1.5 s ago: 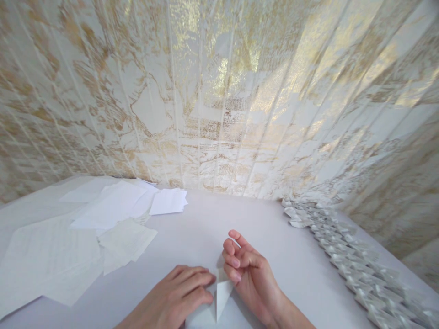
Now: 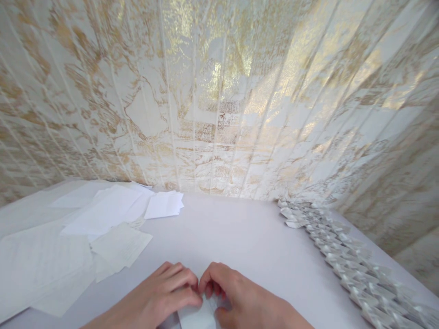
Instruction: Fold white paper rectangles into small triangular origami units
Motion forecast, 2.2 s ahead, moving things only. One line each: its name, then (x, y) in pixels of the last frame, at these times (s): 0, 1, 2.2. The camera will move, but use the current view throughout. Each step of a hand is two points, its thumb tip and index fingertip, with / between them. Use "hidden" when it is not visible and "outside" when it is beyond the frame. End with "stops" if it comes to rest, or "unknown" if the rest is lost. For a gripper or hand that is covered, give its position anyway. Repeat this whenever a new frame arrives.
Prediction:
left hand: (182, 326)/(200, 316) (195, 296)/(192, 305) (199, 286)/(201, 292)
right hand: (227, 318)/(201, 300) (217, 313)/(202, 291) (220, 306)/(204, 287)

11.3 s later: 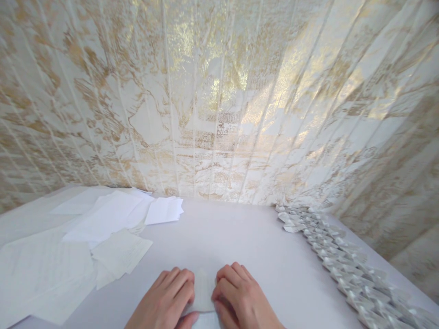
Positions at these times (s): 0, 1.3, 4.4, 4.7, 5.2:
small folded white paper: (204, 294) (201, 284) (200, 279) (207, 277) (206, 273)
left hand: (186, 308)/(189, 311) (186, 289)/(180, 302) (213, 314)/outside (197, 286)/(200, 287) (197, 276)/(200, 284)
right hand: (220, 302)/(214, 304) (220, 286)/(210, 281) (213, 289)/(208, 292) (216, 290)/(208, 284) (216, 289)/(208, 284)

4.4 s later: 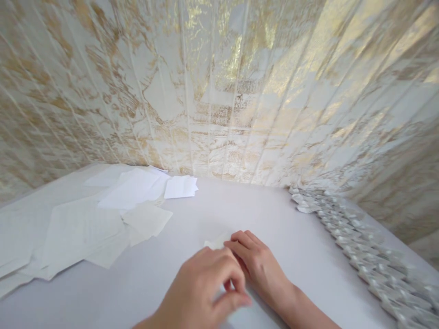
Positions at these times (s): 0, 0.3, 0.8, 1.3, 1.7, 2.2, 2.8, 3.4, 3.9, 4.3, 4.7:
small folded white paper: (218, 245) (224, 244) (223, 241) (232, 240) (238, 250) (235, 250) (236, 249) (240, 245) (234, 240) stops
left hand: (234, 270)/(231, 287) (215, 250)/(219, 251) (215, 242)/(218, 249) (234, 242)/(237, 237) (238, 248)/(233, 229) (230, 239)/(226, 227) (234, 242)/(226, 252) (235, 244)/(224, 254) (230, 237)/(223, 250) (230, 237)/(225, 251) (232, 239)/(228, 253)
right hand: (230, 254)/(225, 256) (233, 254)/(225, 249) (232, 254)/(225, 249) (238, 247)/(231, 245) (240, 244)/(226, 239) (241, 250)/(225, 234) (240, 239)/(235, 248) (244, 233)/(241, 242) (245, 255)/(235, 250) (239, 257)/(229, 254) (241, 250)/(236, 240)

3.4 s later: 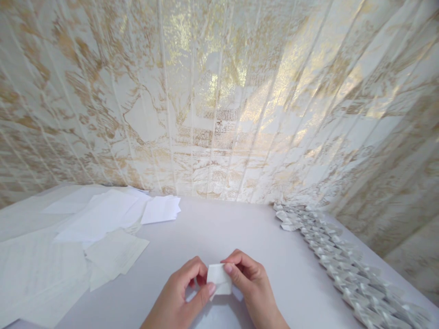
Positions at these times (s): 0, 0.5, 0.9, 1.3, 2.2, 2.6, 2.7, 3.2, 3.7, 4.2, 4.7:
small folded white paper: (219, 279) (215, 272) (215, 276) (216, 276) (209, 281) (214, 282) (215, 283) (211, 288) (213, 275) (212, 274) (207, 276)
left hand: (214, 278)/(202, 292) (209, 269)/(201, 287) (210, 270)/(204, 288) (211, 272)/(206, 290) (208, 280)/(212, 274) (218, 287)/(217, 280) (218, 283)/(215, 286) (212, 270)/(204, 291) (207, 295)/(213, 276) (200, 293)/(208, 269) (196, 276)/(200, 283)
right hand: (224, 264)/(222, 274) (227, 289)/(214, 285) (220, 292)/(208, 292) (221, 284)/(216, 272) (220, 288)/(214, 281) (214, 276)/(221, 284) (214, 277)/(220, 285) (214, 276)/(218, 288) (219, 273)/(222, 281) (223, 274)/(210, 273) (216, 285)/(207, 283)

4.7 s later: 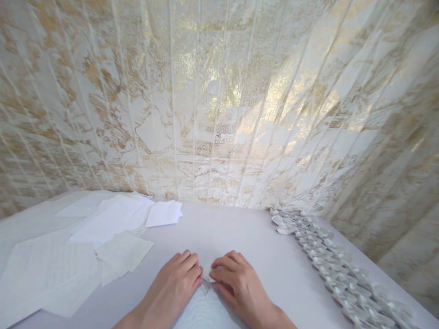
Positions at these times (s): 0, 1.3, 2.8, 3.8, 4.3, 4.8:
small folded white paper: (206, 276) (210, 288) (207, 291) (208, 276) stops
left hand: (197, 276)/(200, 283) (194, 280)/(208, 275) (192, 298)/(203, 294) (198, 276)/(199, 283) (196, 279)/(207, 275) (196, 278)/(207, 274)
right hand: (215, 284)/(207, 281) (226, 280)/(216, 274) (219, 295)/(210, 294) (219, 274)/(220, 280) (224, 276)/(219, 279) (226, 279)/(214, 271)

